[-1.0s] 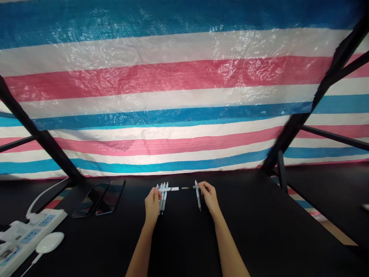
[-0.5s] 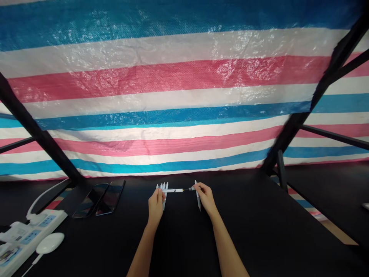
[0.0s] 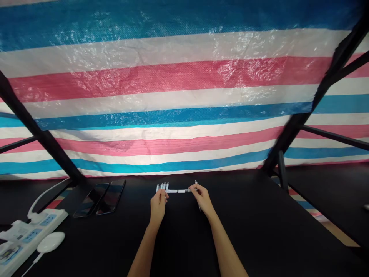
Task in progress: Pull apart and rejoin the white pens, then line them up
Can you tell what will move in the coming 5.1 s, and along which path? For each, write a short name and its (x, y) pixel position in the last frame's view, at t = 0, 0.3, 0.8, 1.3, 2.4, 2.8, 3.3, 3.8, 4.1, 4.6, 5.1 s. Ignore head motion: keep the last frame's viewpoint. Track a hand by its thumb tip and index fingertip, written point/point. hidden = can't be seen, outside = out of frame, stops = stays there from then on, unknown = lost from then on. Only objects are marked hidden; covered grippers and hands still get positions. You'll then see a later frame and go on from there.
left hand: (164, 189)/(167, 197) (164, 189)/(167, 198) (165, 189)/(166, 200) (168, 189)/(170, 199) (170, 192)/(172, 194) (171, 193)/(172, 192) (170, 191)/(172, 190) (168, 189)/(169, 187) stops

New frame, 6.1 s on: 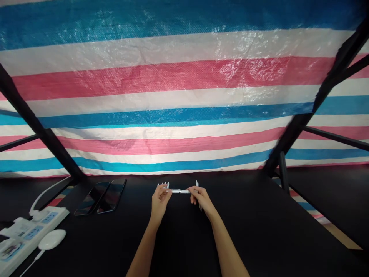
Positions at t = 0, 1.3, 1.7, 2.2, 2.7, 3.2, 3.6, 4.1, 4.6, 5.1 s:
white pen: (179, 192) (174, 203) (172, 203) (172, 205) (161, 208) (167, 202) (177, 204) (180, 200) (171, 194) (170, 188)
white pen: (197, 184) (197, 184) (197, 184) (197, 184) (197, 184) (197, 184) (197, 184) (198, 194) (197, 195) (191, 184)
left hand: (171, 190)/(168, 185) (172, 191)/(168, 183) (170, 190)/(159, 177) (171, 191)/(167, 182) (162, 185)/(157, 179) (169, 190)/(167, 188) (172, 197)/(174, 186) (178, 202)/(176, 188) (169, 193)/(167, 188) (169, 193)/(166, 185)
right hand: (188, 187)/(185, 192) (202, 180)/(199, 180) (205, 180)/(203, 181) (205, 181)/(204, 182) (205, 181)/(203, 182) (205, 181)/(203, 182) (205, 181)/(203, 182) (195, 190)/(197, 191) (197, 196)/(194, 190) (194, 185)/(193, 185)

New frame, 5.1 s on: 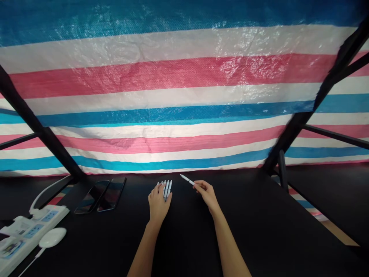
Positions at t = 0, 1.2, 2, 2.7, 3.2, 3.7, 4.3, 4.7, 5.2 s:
white pen: (191, 182) (181, 191) (181, 190) (179, 193) (182, 188) (183, 189) (183, 189) (183, 189) (181, 191)
left hand: (168, 192)/(166, 184) (171, 189)/(174, 200) (169, 188)/(173, 188) (171, 188)/(173, 188) (172, 189)/(172, 189) (172, 190)/(173, 191) (171, 190)/(171, 187) (170, 189)/(172, 192) (169, 189)/(170, 199)
right hand: (194, 183)/(193, 183) (193, 184)/(189, 178) (188, 190)/(189, 177) (190, 189)/(186, 189) (196, 185)/(191, 186) stops

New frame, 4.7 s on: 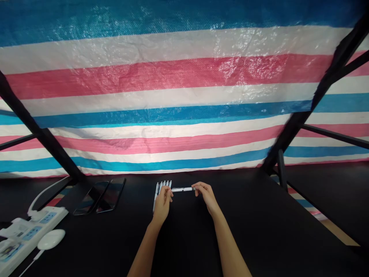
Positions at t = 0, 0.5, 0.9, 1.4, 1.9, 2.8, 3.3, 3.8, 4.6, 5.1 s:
white pen: (182, 189) (180, 191) (176, 191) (173, 189) (175, 190) (181, 191) (182, 189) stops
left hand: (170, 190)/(172, 193) (169, 189)/(170, 199) (162, 187)/(164, 200) (158, 185)/(161, 199) (161, 186)/(163, 199) (170, 189)/(172, 197) (172, 190)/(173, 188) (173, 191)/(174, 187) (174, 191)/(175, 195) (170, 190)/(174, 197)
right hand: (196, 185)/(191, 188) (194, 186)/(191, 189) (197, 185)/(193, 188) (204, 184)/(200, 186) (199, 185)/(195, 187) (189, 186)/(190, 189) (191, 185)/(191, 188) (193, 184)/(194, 189) (192, 185)/(192, 188) (192, 184)/(192, 186)

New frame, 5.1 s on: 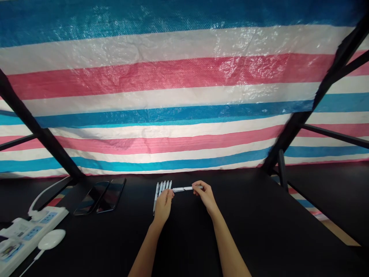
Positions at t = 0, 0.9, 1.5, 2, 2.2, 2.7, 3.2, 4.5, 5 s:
white pen: (183, 189) (183, 189) (184, 190) (180, 191) (181, 191) (181, 191) (177, 187) (172, 197) (170, 198)
left hand: (171, 190)/(174, 197) (169, 189)/(171, 199) (174, 191)/(176, 191) (168, 188)/(170, 198) (170, 189)/(171, 199) (170, 190)/(172, 196) (171, 188)/(169, 193) (168, 187)/(162, 177) (167, 186)/(163, 178)
right hand: (192, 185)/(192, 187) (192, 186)/(191, 187) (193, 185)/(192, 189) (188, 191)/(187, 190) (188, 189)/(187, 188) (190, 188)/(186, 190) (189, 184)/(184, 184) (202, 181)/(199, 181) (202, 181)/(200, 181)

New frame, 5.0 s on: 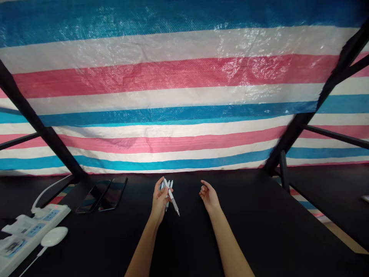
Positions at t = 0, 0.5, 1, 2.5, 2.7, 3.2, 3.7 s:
white pen: (171, 185) (171, 185) (171, 185) (172, 195) (177, 195) (188, 197) (189, 197)
white pen: (172, 197) (172, 199) (173, 200) (158, 198) (163, 198) (175, 200) (175, 199)
row of four white pens: (164, 187) (164, 187) (164, 187) (165, 197) (170, 197) (182, 199) (182, 199)
left hand: (168, 185)/(164, 177) (169, 187)/(165, 178) (169, 187)/(166, 180) (157, 194)/(158, 194) (164, 194)/(163, 195) (174, 194)/(174, 195) (175, 194)/(175, 195)
right hand: (204, 181)/(201, 181) (203, 181)/(202, 181) (204, 181)/(203, 181) (204, 181)/(203, 181) (204, 181)/(202, 181) (199, 182)/(197, 184) (196, 184)/(195, 186)

